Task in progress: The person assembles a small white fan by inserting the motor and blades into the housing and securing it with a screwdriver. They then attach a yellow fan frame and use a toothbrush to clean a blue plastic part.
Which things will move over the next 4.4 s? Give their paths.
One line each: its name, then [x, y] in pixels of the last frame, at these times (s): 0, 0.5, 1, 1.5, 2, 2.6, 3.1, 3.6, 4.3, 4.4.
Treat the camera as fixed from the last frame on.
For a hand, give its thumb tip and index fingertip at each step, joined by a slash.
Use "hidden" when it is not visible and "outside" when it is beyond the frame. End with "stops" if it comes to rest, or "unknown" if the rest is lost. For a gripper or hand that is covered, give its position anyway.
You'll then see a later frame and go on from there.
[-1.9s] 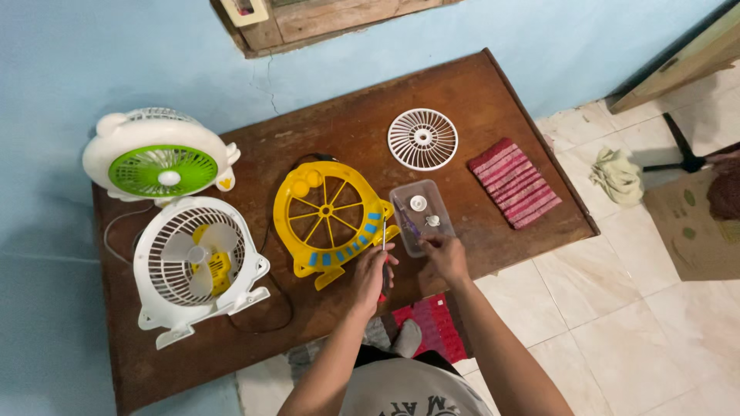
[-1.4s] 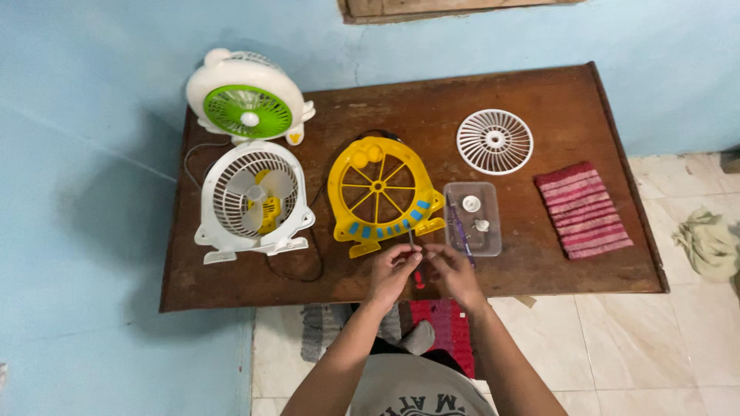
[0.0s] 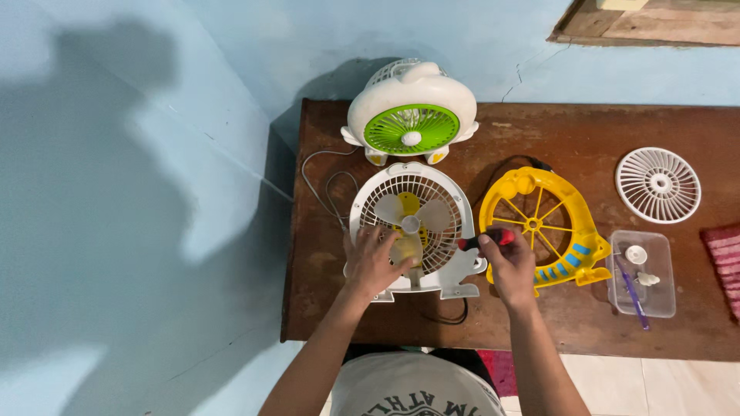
red and black screwdriver: [476, 242] [470, 255] [477, 260] [474, 257] [485, 240] [481, 241] [480, 253] [456, 238] [436, 226] [438, 228]
left hand: [412, 264]/[396, 233] [403, 268]/[405, 238] [407, 274]/[402, 259] [415, 248]/[417, 229] [421, 239]/[405, 228] [415, 246]/[403, 233] [415, 247]/[406, 231] [413, 243]/[403, 233] [410, 211]/[418, 203] [421, 218]/[431, 211]
right hand: [484, 241]/[487, 234] [470, 254]/[474, 246] [482, 258]/[485, 249] [485, 252]/[491, 248] [494, 234]/[502, 232] [491, 245]/[500, 234] [485, 260]/[496, 248] [450, 242]/[457, 226] [429, 231]/[441, 229] [429, 236]/[440, 228]

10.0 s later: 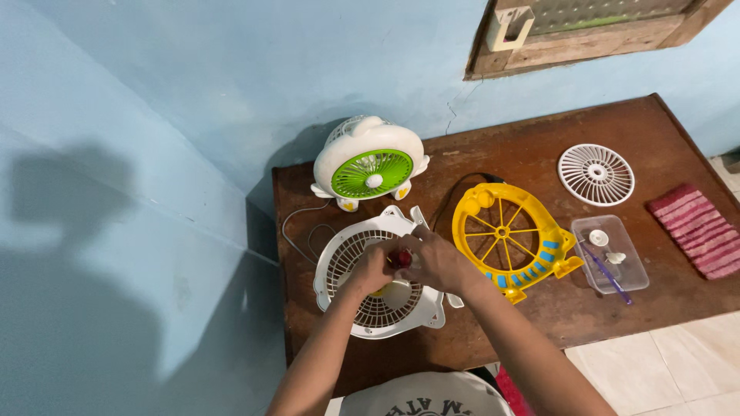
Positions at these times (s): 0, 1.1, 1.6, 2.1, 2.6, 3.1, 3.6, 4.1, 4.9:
red and black screwdriver: [401, 259] [406, 263] [407, 265] [407, 256] [407, 256] [405, 258] [412, 263] [411, 262] [417, 259]

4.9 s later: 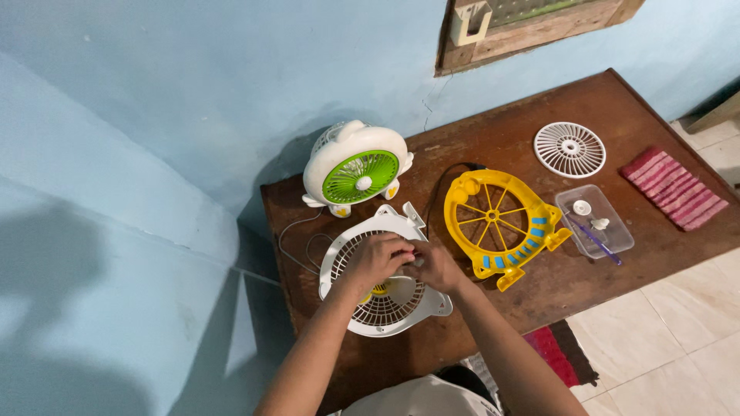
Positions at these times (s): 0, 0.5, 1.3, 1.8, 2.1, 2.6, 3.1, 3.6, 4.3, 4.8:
red and black screwdriver: [414, 254] [413, 253] [403, 256] [411, 252] [411, 261] [414, 257] [407, 258] hidden hidden [399, 261]
left hand: [413, 257]/[411, 248] [412, 253]/[413, 246] [404, 256]/[408, 246] [410, 257]/[415, 243] [409, 258]/[416, 250] [413, 257]/[413, 247] [413, 261]/[404, 255] [393, 270]/[391, 261] [399, 265]/[400, 256] [405, 273]/[403, 260]

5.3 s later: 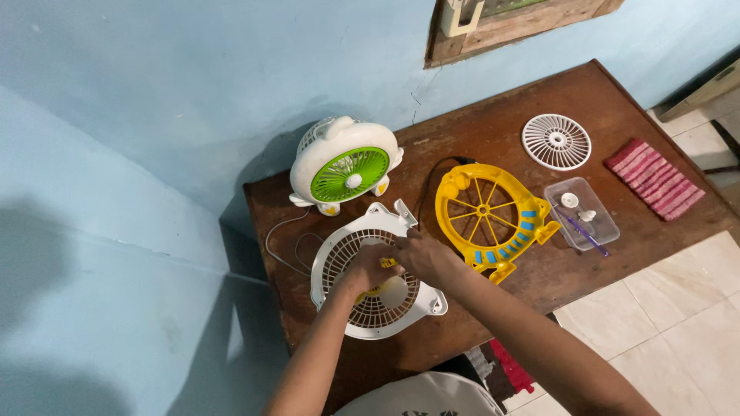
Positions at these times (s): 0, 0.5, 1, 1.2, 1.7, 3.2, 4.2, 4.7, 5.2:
left hand: [403, 271]/[400, 259] [401, 270]/[400, 254] [399, 269]/[402, 259] [405, 268]/[406, 255] [405, 274]/[404, 258] [405, 265]/[403, 257] [408, 257]/[407, 248] [414, 261]/[405, 252] [405, 258]/[413, 245]
right hand: [409, 263]/[393, 255] [395, 270]/[400, 253] [405, 276]/[390, 274] [397, 265]/[397, 251] [410, 270]/[396, 266] [396, 277]/[400, 253] [399, 264]/[396, 249] stops

